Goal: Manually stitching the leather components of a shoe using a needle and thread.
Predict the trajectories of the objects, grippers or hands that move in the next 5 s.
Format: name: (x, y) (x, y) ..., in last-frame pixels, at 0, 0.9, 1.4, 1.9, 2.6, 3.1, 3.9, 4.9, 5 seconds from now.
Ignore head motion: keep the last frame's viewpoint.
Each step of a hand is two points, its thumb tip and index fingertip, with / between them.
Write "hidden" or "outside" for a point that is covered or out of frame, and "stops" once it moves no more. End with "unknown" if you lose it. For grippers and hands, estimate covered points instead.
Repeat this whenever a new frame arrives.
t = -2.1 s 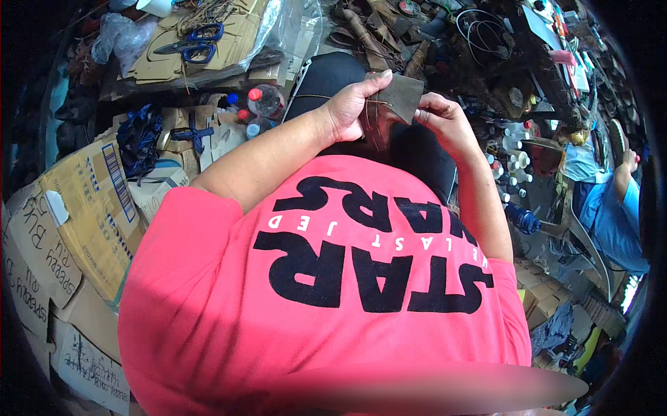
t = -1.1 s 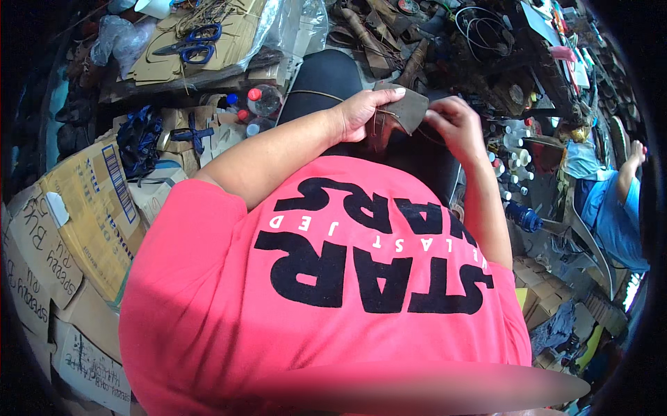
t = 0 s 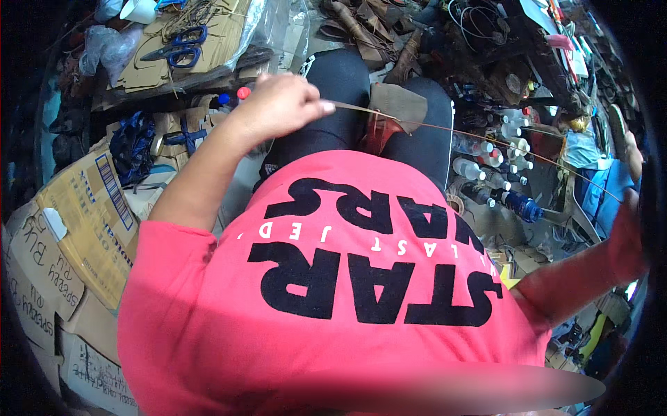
brown leather shoe: (394, 112) (394, 112) (394, 112) (391, 121) (399, 128) (397, 126) (399, 125) (394, 128) (394, 128)
tan thread with needles: (406, 122) (387, 118) (385, 120) (385, 120) (397, 136) (393, 137) (394, 129) stops
left hand: (331, 110)/(312, 111) (171, 43)/(213, 15) outside (382, 118)/(401, 87) (391, 127)/(408, 104) (377, 133)/(397, 95) (388, 120)/(397, 91) (373, 117)/(382, 119) (373, 118)/(382, 119)

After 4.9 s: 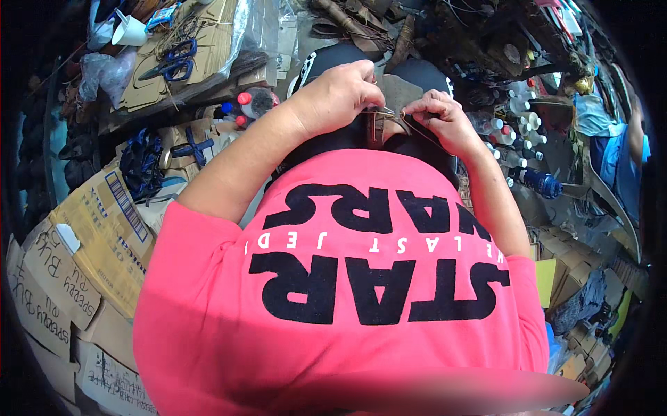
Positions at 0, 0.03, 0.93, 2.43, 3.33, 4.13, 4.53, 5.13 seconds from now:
left hand: (370, 103)/(380, 103) (370, 103)/(380, 103) (353, 111)/(372, 106) (369, 101)/(363, 96) (306, 95)/(314, 95) (251, 83)/(237, 87) (349, 85)/(363, 55) (386, 103)/(394, 72)
right hand: (419, 120)/(406, 112) (418, 120)/(405, 112) (416, 125)/(402, 114) (413, 110)/(418, 110) (456, 121)/(450, 115) (492, 138)/(500, 143) (443, 101)/(456, 79) (430, 129)/(425, 117)

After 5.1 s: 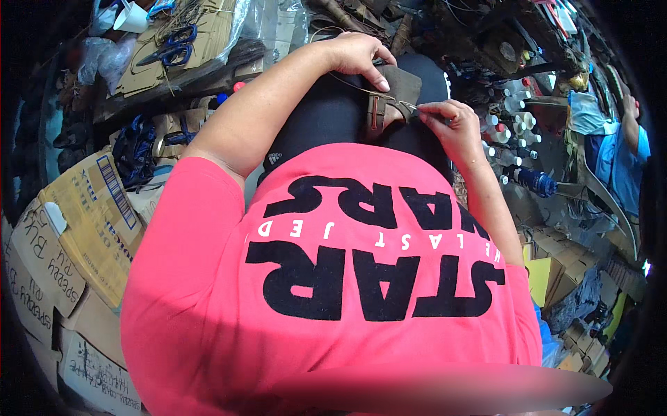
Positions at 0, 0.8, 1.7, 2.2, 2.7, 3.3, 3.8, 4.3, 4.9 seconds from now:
tan thread with needles: (394, 100) (386, 102) (384, 102) (381, 101) (384, 102) (384, 102) (384, 102) (386, 102) (381, 105)
left hand: (382, 92)/(391, 64) (381, 95)/(393, 69) (390, 94)/(383, 69) (361, 75)/(383, 68) (365, 94)/(371, 92) (357, 97)/(372, 94) (369, 100)/(375, 92) (376, 92)/(374, 84) (359, 102)/(364, 103)
right hand: (426, 119)/(421, 107) (412, 110)/(408, 100) (411, 108)/(410, 102) (411, 120)/(402, 108) (420, 112)/(402, 101) (410, 113)/(397, 102) (401, 112)/(400, 98) (398, 104)/(402, 101) (403, 107)/(402, 105)

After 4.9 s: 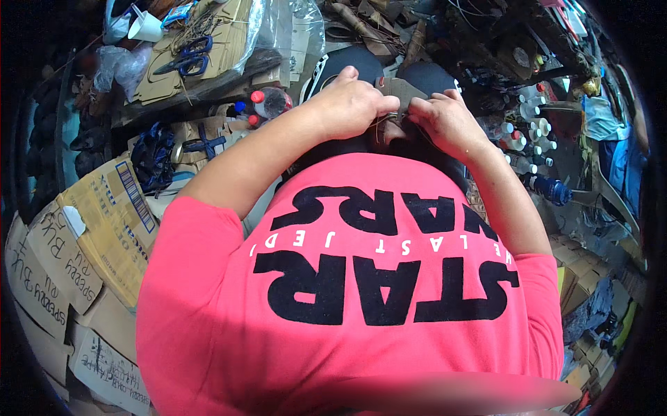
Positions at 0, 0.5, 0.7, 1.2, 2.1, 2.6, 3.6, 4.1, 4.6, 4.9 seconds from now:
tan thread with needles: (396, 116) (388, 127) (415, 124) (396, 120) (393, 119) (387, 121) (400, 108) (404, 115) (412, 122) (411, 121)
left hand: (374, 112)/(379, 113) (325, 78)/(328, 70) (391, 115)/(387, 112) (367, 115)/(373, 114) (381, 106)/(388, 103) (370, 104)/(380, 103) (207, 68)/(208, 71) (385, 108)/(400, 78) (397, 108)/(404, 84) (398, 110)/(398, 85)
right hand: (418, 118)/(417, 115) (428, 122)/(427, 118) (425, 121)/(421, 118) (427, 127)/(422, 122) (426, 112)/(426, 110) (425, 113)/(419, 112) (548, 128)/(540, 125) (427, 106)/(427, 76) (451, 127)/(446, 113) (437, 132)/(434, 122)

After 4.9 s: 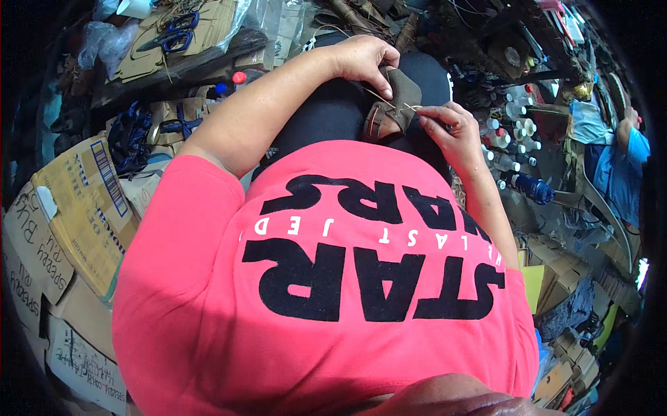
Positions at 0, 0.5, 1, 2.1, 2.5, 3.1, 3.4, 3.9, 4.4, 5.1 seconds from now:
tan thread with needles: (396, 107) (392, 107) (392, 104) (384, 104) (383, 104) (383, 103) (383, 104) (387, 104) (394, 105) (388, 103)
left hand: (384, 96)/(385, 71) (385, 96)/(387, 71) (387, 94)/(385, 70) (362, 95)/(368, 92) (365, 94)/(369, 92) (366, 98)/(375, 97) (364, 103)/(373, 96) (364, 98)/(377, 95) (378, 103)/(386, 99) (373, 104)/(377, 96)
right hand: (423, 120)/(420, 110) (423, 117)/(417, 107) (413, 112)/(409, 103) (420, 112)/(404, 103) (419, 114)/(403, 102) (410, 113)/(400, 102) (411, 115)/(406, 101) (420, 106)/(421, 97) (427, 96)/(423, 88) (401, 110)/(400, 102)

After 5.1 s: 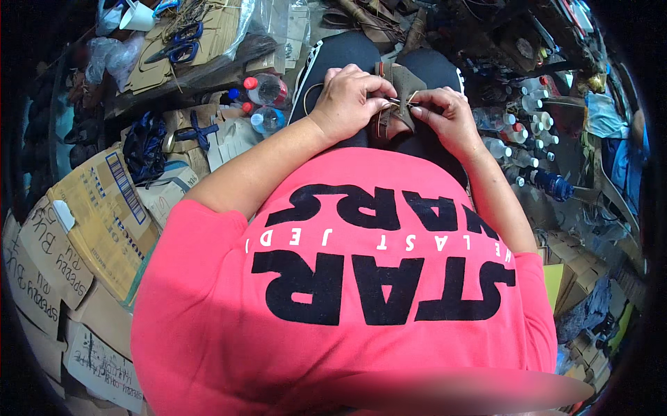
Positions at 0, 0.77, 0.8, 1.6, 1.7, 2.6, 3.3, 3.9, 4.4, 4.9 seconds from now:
left hand: (385, 105)/(389, 97) (380, 106)/(386, 105) (379, 107)/(384, 106) (363, 34)/(383, 49) (362, 37)/(382, 57) (302, 77)/(304, 49) (389, 92)/(401, 66) (393, 93)/(399, 67) (367, 77)/(386, 68) (376, 91)/(385, 90)
right hand: (414, 110)/(413, 102) (418, 109)/(417, 107) (418, 109)/(416, 106) (476, 91)/(464, 74) (471, 75)/(453, 68) (505, 127)/(500, 108) (427, 108)/(423, 99) (424, 103)/(421, 96) (428, 115)/(417, 104) (433, 103)/(418, 98)

